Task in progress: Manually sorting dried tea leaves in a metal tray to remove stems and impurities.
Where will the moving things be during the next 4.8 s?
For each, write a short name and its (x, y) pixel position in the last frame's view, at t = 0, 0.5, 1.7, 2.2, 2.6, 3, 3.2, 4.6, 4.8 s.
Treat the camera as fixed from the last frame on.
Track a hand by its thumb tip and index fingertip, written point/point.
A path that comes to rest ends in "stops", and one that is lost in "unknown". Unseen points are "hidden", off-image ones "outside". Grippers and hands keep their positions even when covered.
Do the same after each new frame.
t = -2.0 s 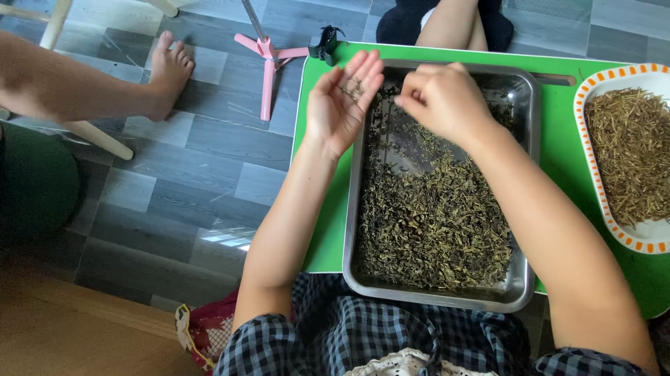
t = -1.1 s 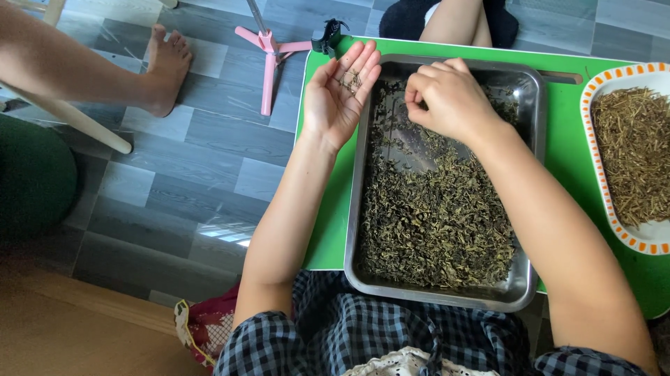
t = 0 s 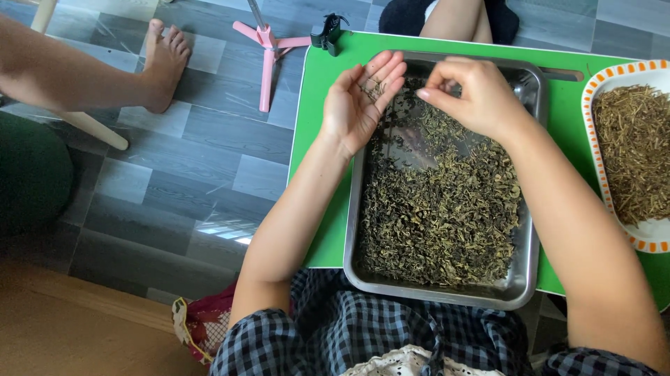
small bunch of tea stems: (373, 89) (370, 88) (365, 84) (365, 84) (371, 89) (337, 71) (333, 71) (346, 77) (348, 82)
left hand: (362, 66)/(390, 55) (360, 66)/(386, 55) (354, 62)/(381, 50) (354, 63)/(380, 51) (360, 66)/(385, 55) (323, 55)/(346, 35) (317, 55)/(339, 35) (332, 56)/(355, 40) (336, 59)/(359, 42)
right hand: (421, 93)/(431, 98) (432, 121)/(440, 126) (440, 116)/(440, 118) (436, 120)/(434, 116) (399, 73)/(393, 76) (406, 81)/(391, 76) (417, 101)/(384, 99) (419, 114)/(420, 116) (422, 118)/(422, 117)

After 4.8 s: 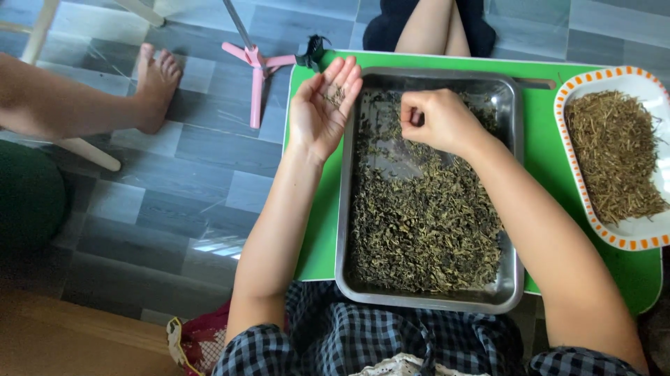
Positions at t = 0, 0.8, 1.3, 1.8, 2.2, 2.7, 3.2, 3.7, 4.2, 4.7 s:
small bunch of tea stems: (334, 97) (355, 101) (372, 123) (383, 131) (403, 150) (405, 149) (379, 119) (359, 109) (350, 105) (340, 101)
left hand: (321, 76)/(343, 60) (346, 80)/(371, 69) (370, 98)/(395, 95) (382, 108)/(408, 108) (408, 125)/(436, 135) (408, 125)/(438, 135) (376, 96)/(404, 94) (354, 85)/(381, 79) (342, 82)/(368, 73) (329, 79)/(353, 70)
right hand: (406, 129)/(406, 128) (433, 143)/(433, 142) (453, 151)/(448, 142) (450, 143)/(446, 131) (447, 144)/(446, 131) (447, 141)/(447, 131) (455, 133)/(454, 122) (456, 129)/(457, 124) (467, 123)/(466, 122) (461, 128)/(460, 134)

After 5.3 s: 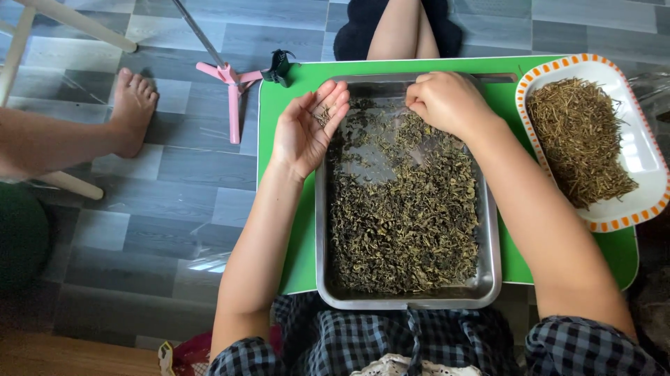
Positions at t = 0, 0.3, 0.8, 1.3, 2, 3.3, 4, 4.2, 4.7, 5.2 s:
small bunch of tea stems: (321, 116) (323, 114) (336, 121) (348, 127) (223, 108) hidden (234, 192) (244, 225) (259, 235) (260, 238)
left hand: (311, 94)/(334, 85) (316, 94)/(336, 85) (330, 97)/(353, 88) (340, 102)/(368, 95) (204, 99)/(207, 73) (251, 190)/(260, 169) (216, 185)/(228, 164) (228, 216)/(243, 198) (243, 227)/(258, 209) (245, 228)/(260, 209)
right hand: (414, 107)/(413, 108) (409, 107)/(411, 112) (399, 92)/(399, 96) (375, 90)/(367, 91) (362, 109)/(354, 106) (268, 238)/(233, 217) (493, 260)/(476, 232) (362, 352)/(339, 314) (270, 302)/(296, 266) (257, 321)/(269, 272)

